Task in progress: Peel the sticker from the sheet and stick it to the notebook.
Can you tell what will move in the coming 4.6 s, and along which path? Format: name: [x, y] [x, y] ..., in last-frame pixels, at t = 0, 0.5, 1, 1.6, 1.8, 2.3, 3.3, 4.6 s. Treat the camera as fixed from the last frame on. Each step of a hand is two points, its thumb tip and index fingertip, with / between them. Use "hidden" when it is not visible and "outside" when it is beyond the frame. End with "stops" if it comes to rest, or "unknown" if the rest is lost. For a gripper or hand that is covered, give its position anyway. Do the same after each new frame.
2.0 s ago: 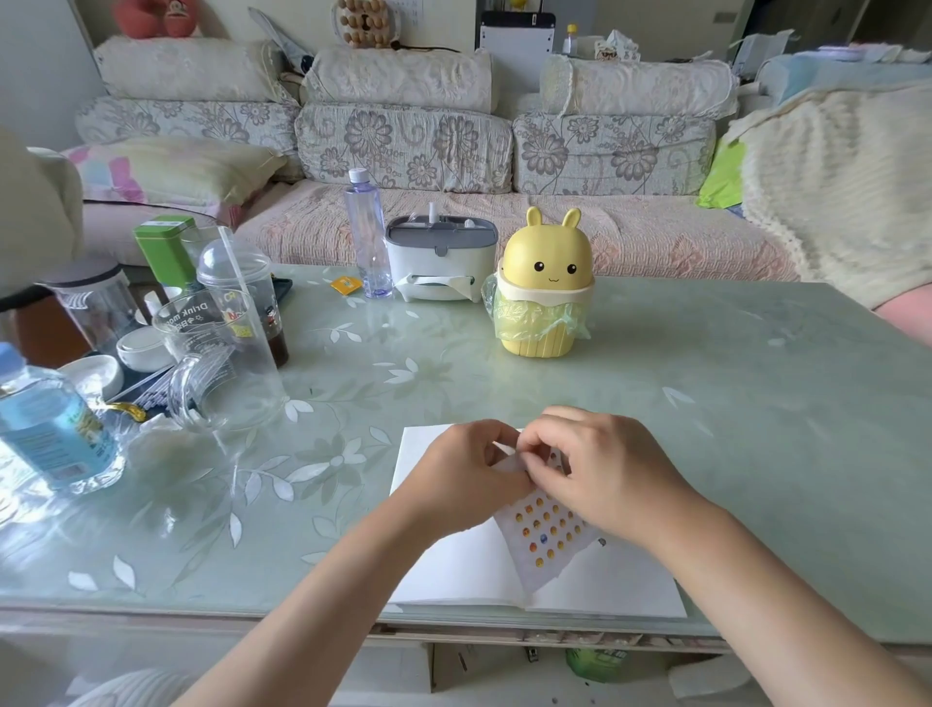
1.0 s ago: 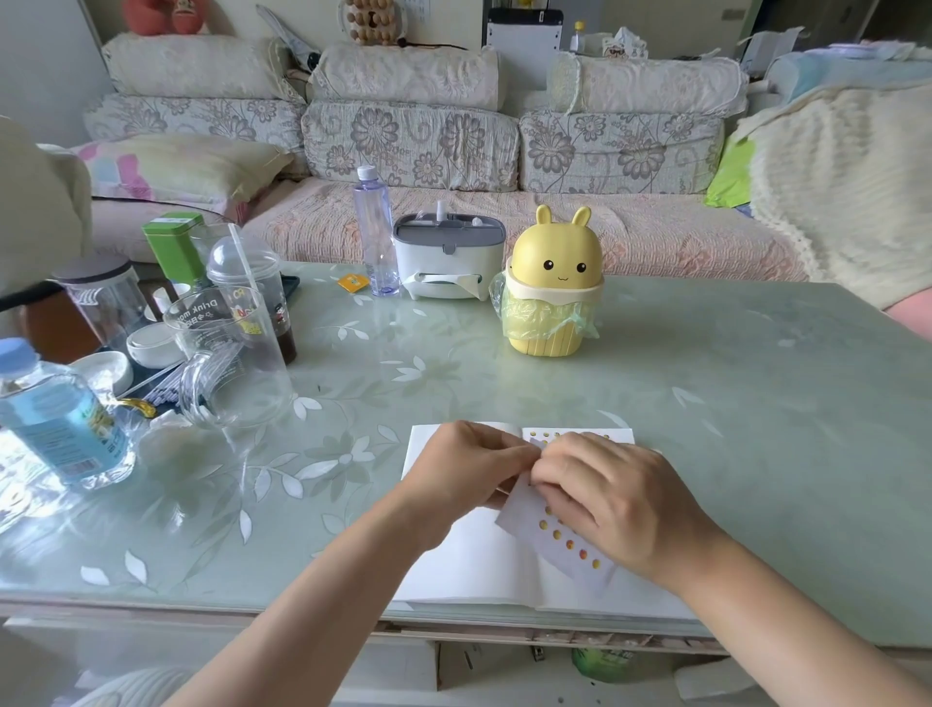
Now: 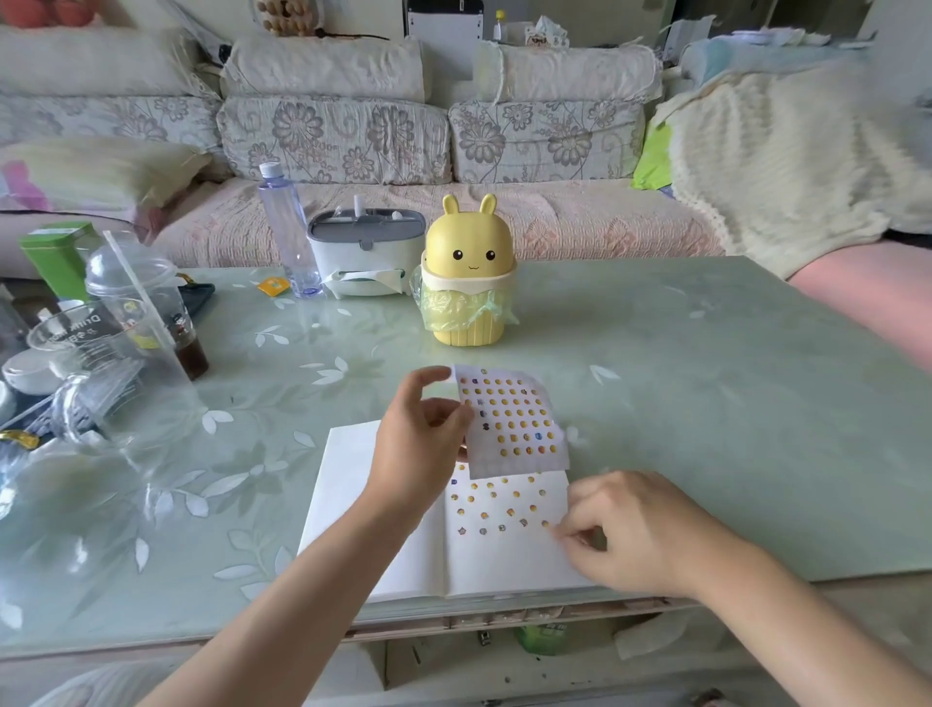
lilac emoji sticker sheet: [510, 423] [530, 422] [511, 446] [512, 457] [512, 465] [503, 453] [484, 434] [501, 456]
left hand: [461, 407]/[455, 377] [504, 413]/[526, 420] [499, 418]/[511, 422] [497, 419]/[509, 428] [502, 423]/[518, 429] [493, 417]/[497, 429] [456, 398]/[462, 409] [492, 421]/[509, 423]
right hand: [568, 530]/[580, 528] [527, 410]/[516, 404] [514, 406]/[507, 414] [508, 416]/[503, 421] [517, 417]/[512, 430] [508, 406]/[499, 421] [574, 515]/[602, 523] [507, 413]/[506, 422]

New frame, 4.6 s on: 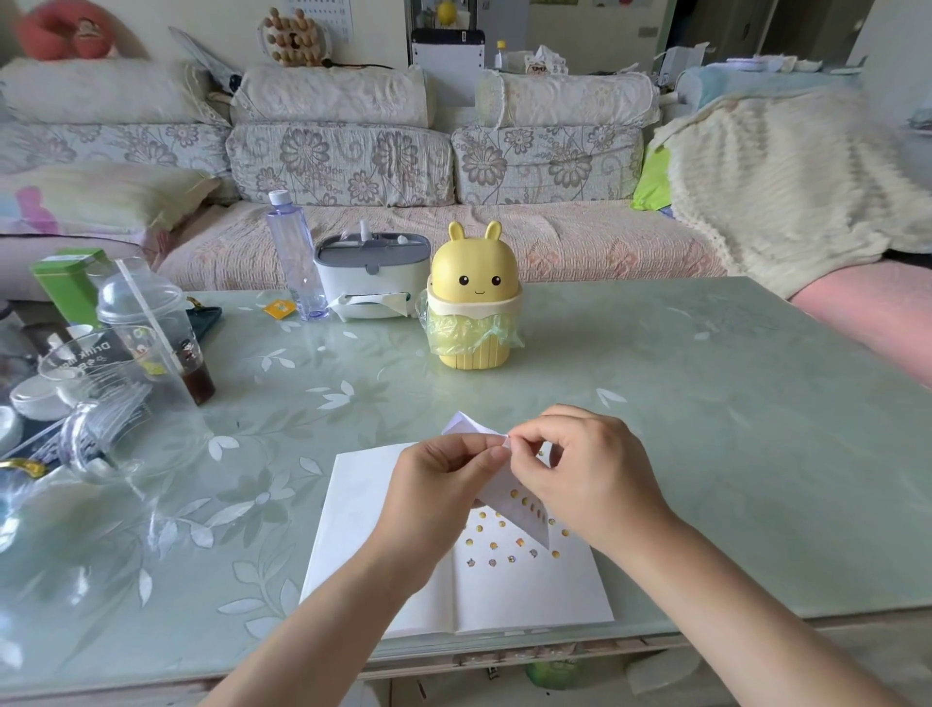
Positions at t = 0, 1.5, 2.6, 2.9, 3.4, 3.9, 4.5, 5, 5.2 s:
lilac emoji sticker sheet: [510, 487] [511, 450] [467, 438] [466, 435] [450, 444] [447, 458] [459, 487] [421, 459] [427, 464]
left hand: [501, 451]/[517, 452] [468, 441]/[485, 438] [449, 411]/[458, 406] [448, 407]/[460, 407] [439, 415]/[449, 416] [436, 429]/[447, 423] [447, 442]/[451, 447] [386, 433]/[394, 432] [391, 441]/[399, 438]
right hand: [516, 442]/[515, 452] [567, 510]/[592, 520] [458, 399]/[454, 397] [447, 393]/[452, 386] [442, 406]/[444, 408] [453, 412]/[447, 427] [455, 431]/[457, 442] [485, 569]/[496, 576] [483, 581]/[517, 597]

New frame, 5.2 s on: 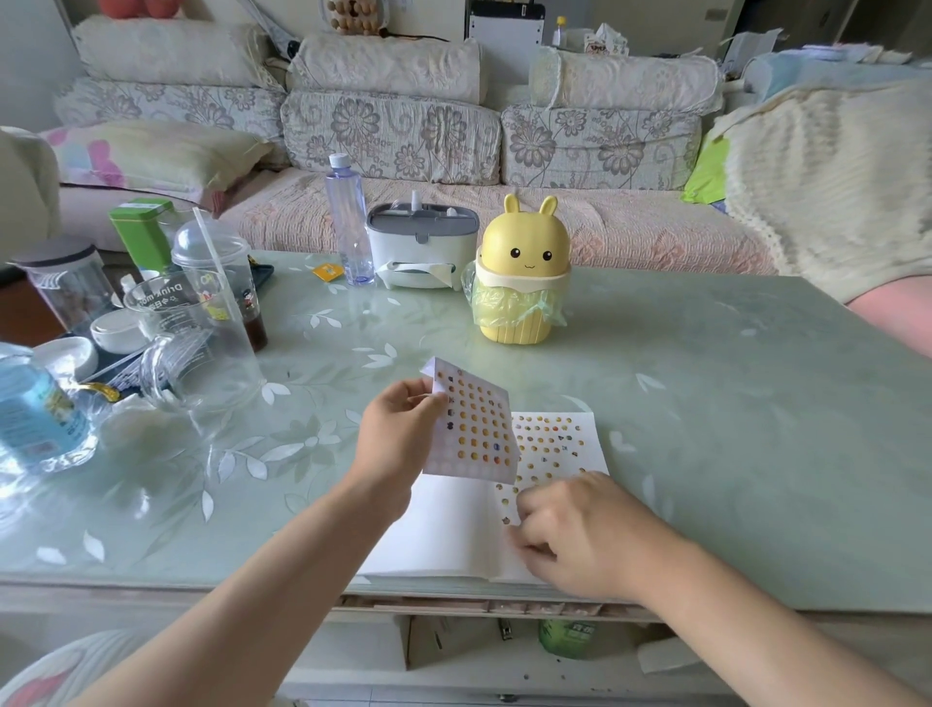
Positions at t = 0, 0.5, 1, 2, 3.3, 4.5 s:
lilac emoji sticker sheet: [472, 423] [518, 449] [507, 461] [506, 455] [505, 469] [490, 474]
left hand: [439, 397]/[448, 396] [490, 423]/[506, 426] [495, 423]/[518, 436] [497, 415]/[511, 434] [492, 434]/[498, 441] [484, 420]/[489, 433]
right hand: [519, 537]/[551, 555] [527, 419]/[517, 407] [506, 413]/[501, 425] [510, 417]/[507, 424] [509, 413]/[509, 427] [492, 407]/[489, 413]

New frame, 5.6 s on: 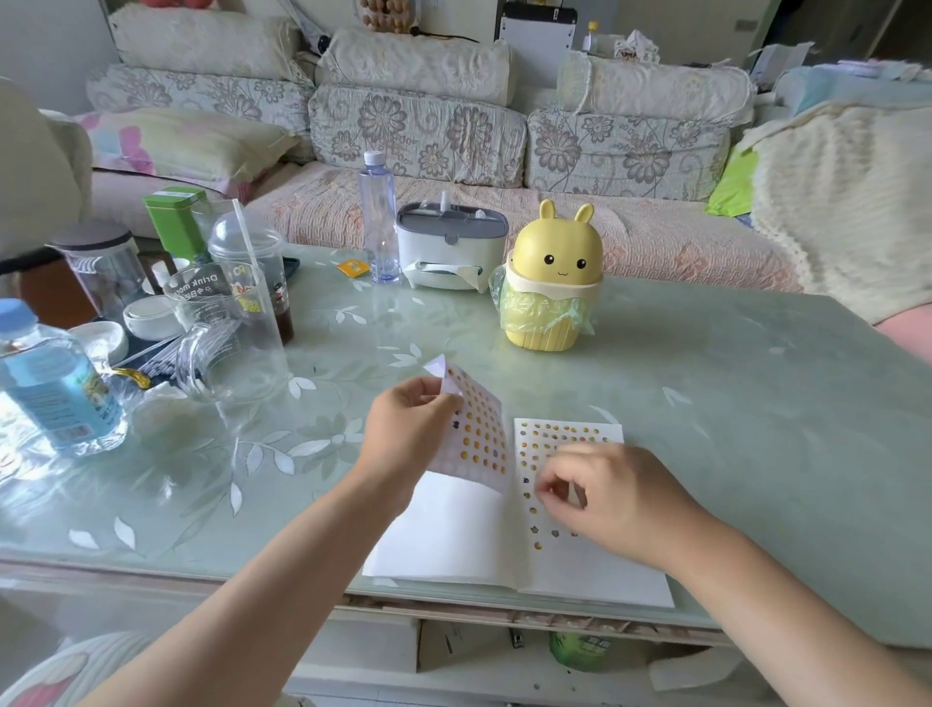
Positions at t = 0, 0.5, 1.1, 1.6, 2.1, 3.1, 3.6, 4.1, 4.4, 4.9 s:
lilac emoji sticker sheet: [472, 429] [515, 440] [560, 467] [553, 468] [545, 474] [510, 453] [543, 449] [568, 457] [555, 454] [543, 459]
small emoji sticker: [539, 490] [562, 553] stops
small emoji sticker: hidden hidden hidden hidden hidden [554, 468] [595, 565] [586, 552] stops
left hand: [451, 399]/[465, 396] [493, 415]/[505, 406] [539, 443]/[548, 435] [522, 409]/[535, 424] [530, 413]/[542, 429] [475, 397]/[484, 416] [500, 395]/[507, 412] [548, 408]/[568, 412] [540, 416]/[562, 419] [539, 413]/[552, 422]
right hand: [546, 492]/[546, 499] [584, 558]/[574, 562] [561, 420]/[544, 405] [546, 408]/[533, 410] [542, 415]/[545, 425] [561, 467]/[565, 478] [604, 557]/[628, 569] [564, 410]/[557, 398] [548, 405]/[540, 399] [556, 405]/[554, 418]

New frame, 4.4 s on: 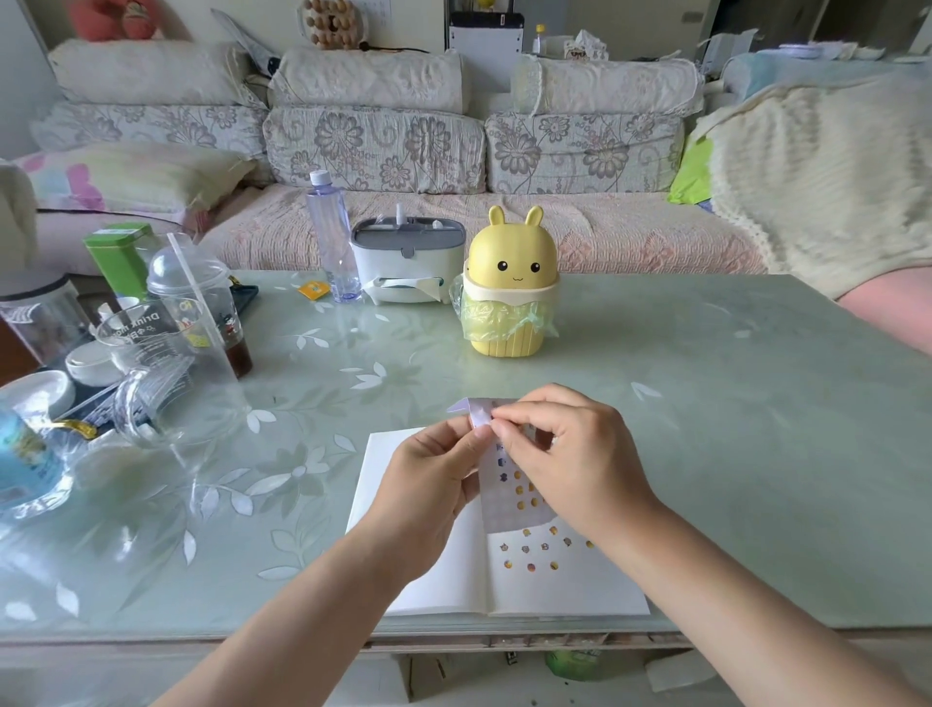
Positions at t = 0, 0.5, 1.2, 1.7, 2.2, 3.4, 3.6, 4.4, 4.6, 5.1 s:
lilac emoji sticker sheet: [510, 469] [498, 476] [486, 456] [536, 464] [544, 470] [530, 465] [528, 435] [502, 428] [509, 437] [513, 426]
small dark emoji sticker: hidden hidden [568, 534] [578, 564] stops
left hand: [490, 431]/[515, 432] [491, 428]/[506, 436] [460, 413]/[471, 426] [507, 419]/[517, 430] [541, 427]/[558, 432] [509, 438]/[511, 415] [505, 414]/[490, 362] [510, 431]/[512, 434] [516, 430]/[518, 428] [516, 420]/[529, 426]
right hand: [498, 420]/[491, 414] [507, 418]/[506, 432] [578, 533]/[587, 546] [602, 536]/[592, 542] [543, 425]/[539, 412] [532, 403]/[523, 392] [534, 408]/[527, 407] [507, 417]/[499, 419] [512, 419]/[506, 428] [525, 411]/[512, 416]

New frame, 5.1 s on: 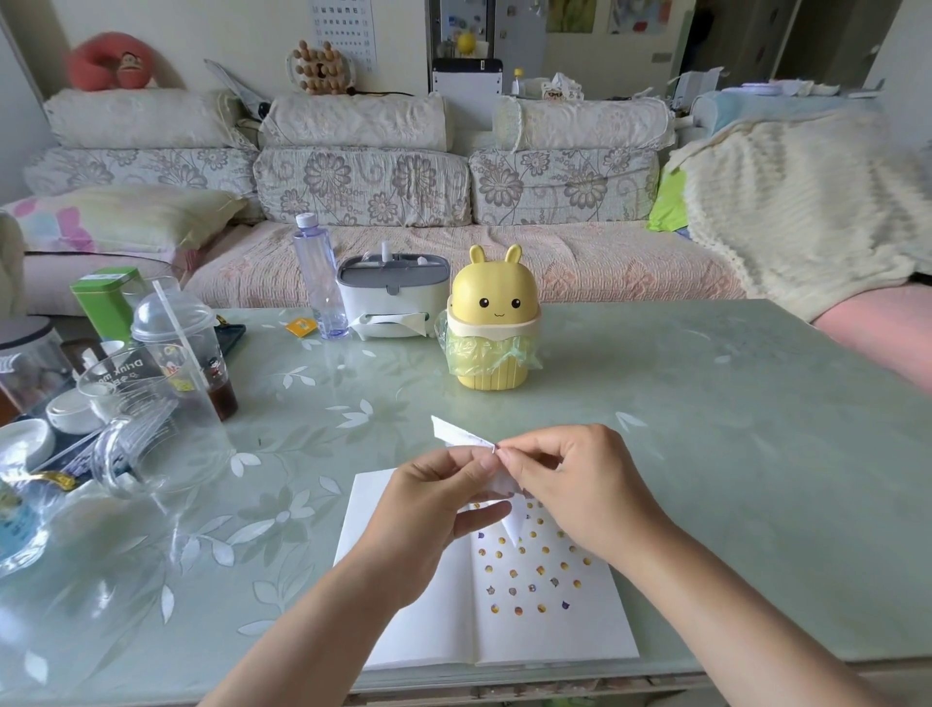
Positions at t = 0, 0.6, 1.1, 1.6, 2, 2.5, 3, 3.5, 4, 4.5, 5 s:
lilac emoji sticker sheet: [494, 466] [495, 471] [481, 466] [540, 464] [576, 446] [536, 434] [511, 459] [517, 437] [533, 459] [531, 447] [524, 444]
small emoji sticker: hidden hidden [557, 526] [587, 603] stops
left hand: [495, 461]/[509, 466] [494, 460]/[503, 469] [454, 458]/[458, 467] [501, 461]/[507, 468] [540, 486]/[562, 474] [515, 466]/[540, 477] [514, 462]/[531, 472] [509, 457]/[524, 467] [536, 486]/[541, 485] [526, 465]/[536, 473] [515, 452]/[527, 460]
right hand: [505, 451]/[493, 457] [504, 449]/[496, 462] [558, 529]/[559, 538] [614, 614]/[641, 625] [574, 484]/[567, 468] [530, 467]/[532, 465] [532, 458]/[533, 477] [532, 452]/[525, 458] [549, 466]/[546, 475] [548, 468]/[547, 481] [565, 469]/[565, 486]

